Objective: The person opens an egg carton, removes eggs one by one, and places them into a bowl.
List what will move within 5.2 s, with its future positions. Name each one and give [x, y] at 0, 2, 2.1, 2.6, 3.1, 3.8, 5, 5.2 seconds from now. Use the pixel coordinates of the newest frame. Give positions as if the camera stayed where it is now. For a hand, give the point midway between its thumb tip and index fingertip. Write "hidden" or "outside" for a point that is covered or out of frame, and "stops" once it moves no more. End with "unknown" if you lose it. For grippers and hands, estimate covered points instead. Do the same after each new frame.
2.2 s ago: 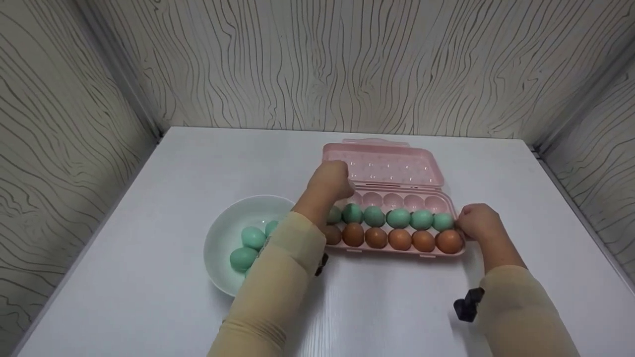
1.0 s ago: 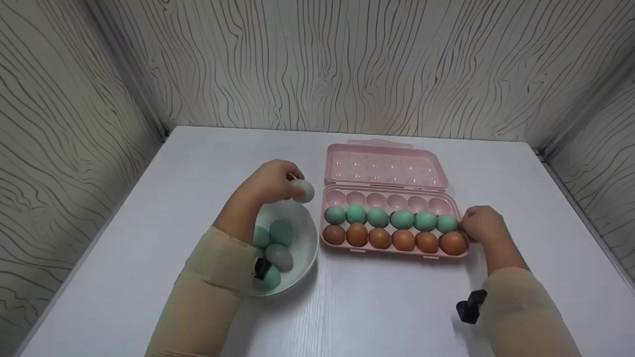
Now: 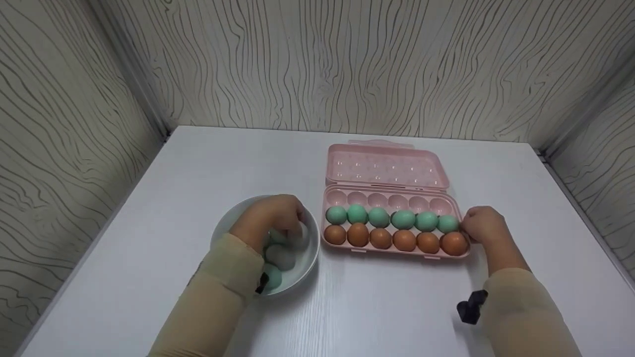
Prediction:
mint green egg: [447, 224] [447, 224] [447, 224] [447, 224] [447, 224] [444, 222] [451, 207] hidden
left hand: [308, 241] [297, 216] [298, 213] [307, 200] [329, 189] [340, 190] [351, 189] unknown
right hand: [473, 235] [470, 235] [470, 233] [469, 221] [458, 221] [446, 229] [454, 213] unknown

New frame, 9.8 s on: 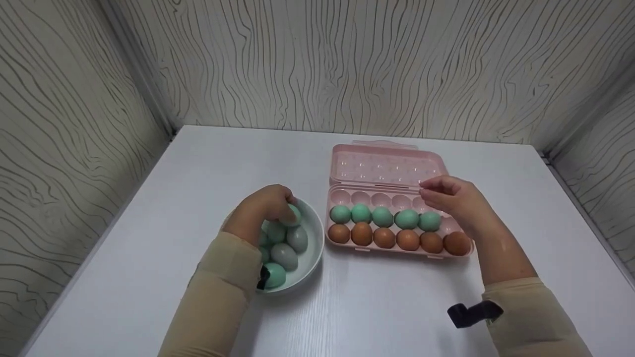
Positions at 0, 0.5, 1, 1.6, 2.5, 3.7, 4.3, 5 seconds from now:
mint green egg: [430, 221] [430, 221] [430, 221] [430, 221] [430, 221] [428, 221] [428, 220] [437, 206]
left hand: [302, 223] [302, 229] [302, 231] [298, 219] [334, 195] [365, 206] [366, 207] [372, 206]
right hand: [426, 198] [425, 200] [425, 200] [429, 198] [438, 201] [431, 223] [429, 226] [439, 213]

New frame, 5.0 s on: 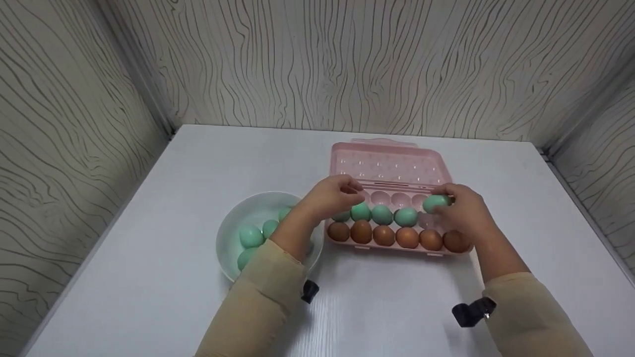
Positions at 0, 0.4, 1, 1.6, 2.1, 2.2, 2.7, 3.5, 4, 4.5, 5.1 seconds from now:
mint green egg: [437, 203] [430, 196] [407, 194] [392, 195] [389, 198] [387, 198] [374, 193] [333, 181] [310, 188] [289, 201] [279, 208]
left hand: [371, 204] [378, 204] [392, 204] [400, 203] [400, 208] [399, 208] [385, 203] [345, 192] [322, 197] [300, 209] [288, 216]
right hand: [439, 210] [433, 200] [411, 197] [400, 198] [398, 200] [398, 200] [410, 197] [422, 197] [428, 199] stops

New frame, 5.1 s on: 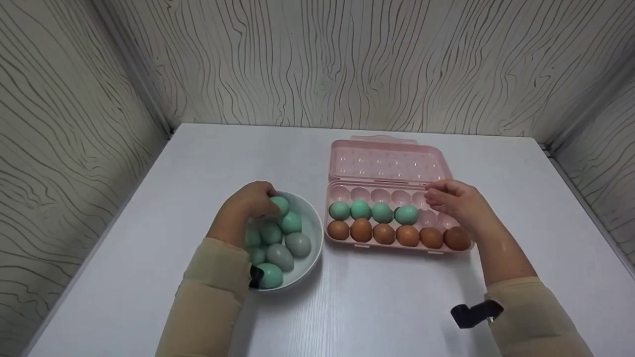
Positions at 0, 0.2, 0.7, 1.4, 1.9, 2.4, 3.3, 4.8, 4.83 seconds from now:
left hand: [287, 214] [284, 218] [286, 222] [283, 225] [282, 214] [304, 194] [341, 189] [360, 197] [360, 197]
right hand: [433, 197] [433, 198] [432, 198] [434, 199] [438, 199] [438, 200] [417, 213] [412, 219] [413, 218]

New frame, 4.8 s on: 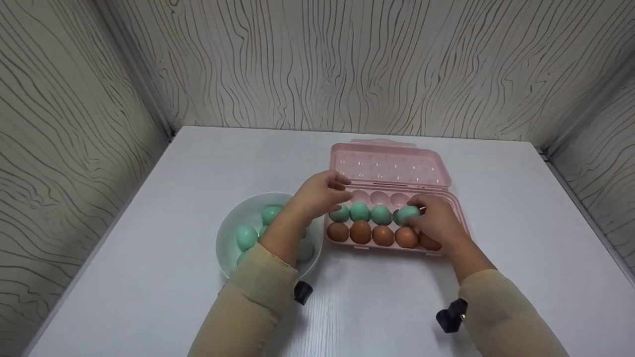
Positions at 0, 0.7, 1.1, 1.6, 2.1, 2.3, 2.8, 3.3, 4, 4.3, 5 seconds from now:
mint green egg: [407, 215] [410, 199] [398, 197] [385, 197] [376, 197] [375, 197] [368, 198] [347, 191] [298, 189] [285, 194] [271, 204]
left hand: [360, 198] [368, 201] [376, 203] [384, 202] [385, 203] [385, 204] [382, 206] [361, 198] [312, 198] [299, 201] [282, 214]
right hand: [412, 221] [415, 204] [404, 201] [393, 201] [385, 202] [383, 201] [379, 203] [390, 204] [400, 203] stops

